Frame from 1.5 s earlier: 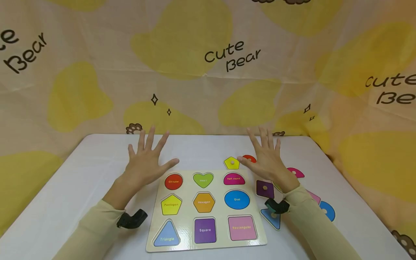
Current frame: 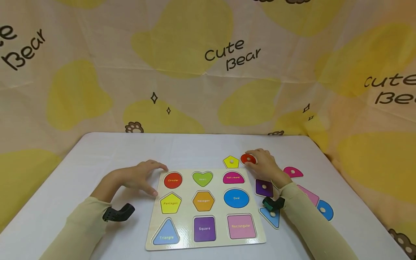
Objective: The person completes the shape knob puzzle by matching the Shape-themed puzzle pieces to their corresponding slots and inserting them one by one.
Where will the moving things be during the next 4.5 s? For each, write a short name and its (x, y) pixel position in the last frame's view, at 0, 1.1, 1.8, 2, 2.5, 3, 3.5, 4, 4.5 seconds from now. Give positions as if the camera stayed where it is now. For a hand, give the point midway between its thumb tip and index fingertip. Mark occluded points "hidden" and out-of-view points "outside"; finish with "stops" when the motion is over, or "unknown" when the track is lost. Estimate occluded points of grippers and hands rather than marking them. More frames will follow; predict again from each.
red circle puzzle piece: (248, 159) (248, 160) (249, 155) (247, 154) (236, 157) (224, 158) (210, 159) (198, 161) (186, 162)
right hand: (243, 159) (247, 160) (247, 156) (245, 154) (235, 158) (223, 159) (209, 159) (196, 162) (184, 163)

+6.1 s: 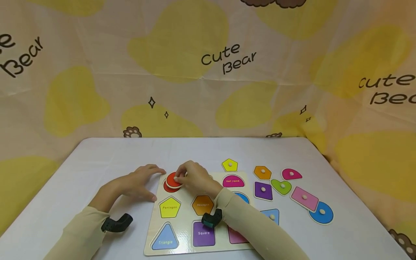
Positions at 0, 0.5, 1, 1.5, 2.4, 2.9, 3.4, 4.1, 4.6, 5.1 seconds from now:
right hand: (172, 180) (171, 183) (169, 183) (169, 185) (168, 182) (186, 177) (209, 173) (240, 171) (255, 173) (270, 182)

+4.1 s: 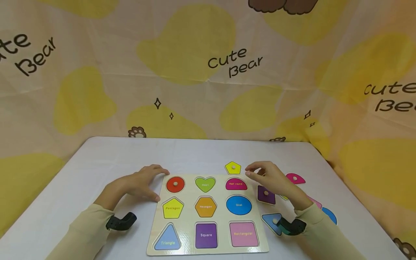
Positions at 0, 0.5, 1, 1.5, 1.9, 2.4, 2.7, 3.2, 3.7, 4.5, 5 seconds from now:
green heart puzzle piece: (284, 191) (284, 191) (284, 191) (284, 190) (284, 191) (284, 191) (284, 190) (279, 184) (272, 178) (256, 172) (243, 171)
right hand: (244, 173) (258, 175) (273, 186) (280, 191) (283, 193) (283, 193) (283, 191) (278, 183) (272, 177) (255, 170) (243, 172)

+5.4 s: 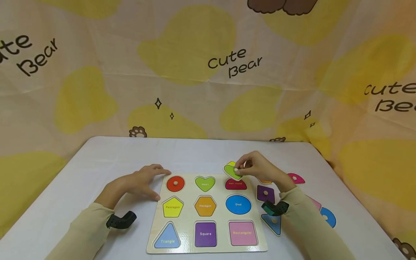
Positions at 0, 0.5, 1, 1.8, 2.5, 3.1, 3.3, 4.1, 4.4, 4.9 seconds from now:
green heart puzzle piece: (233, 172) (223, 173) (214, 174) (206, 175) (204, 179) (204, 182) stops
right hand: (233, 172) (224, 173) (214, 173) (206, 175) (204, 179) (202, 182) stops

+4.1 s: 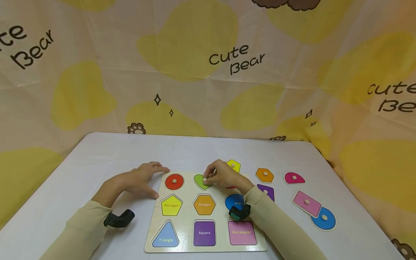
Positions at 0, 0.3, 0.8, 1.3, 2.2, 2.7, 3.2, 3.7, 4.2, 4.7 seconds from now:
right hand: (201, 182) (201, 182) (201, 182) (201, 180) (207, 172) (218, 167) (231, 166) (249, 165) (266, 166) (278, 167)

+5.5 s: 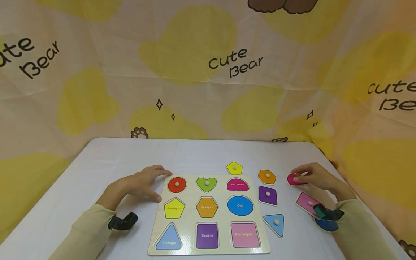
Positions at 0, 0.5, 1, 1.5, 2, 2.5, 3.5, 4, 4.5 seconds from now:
magenta semicircle puzzle piece: (296, 179) (296, 179) (296, 179) (294, 178) (290, 176) (284, 173) (265, 171) (256, 173) (248, 176)
right hand: (290, 178) (293, 180) (294, 181) (291, 179) (288, 177) (281, 175) (262, 173) (252, 174) (245, 177)

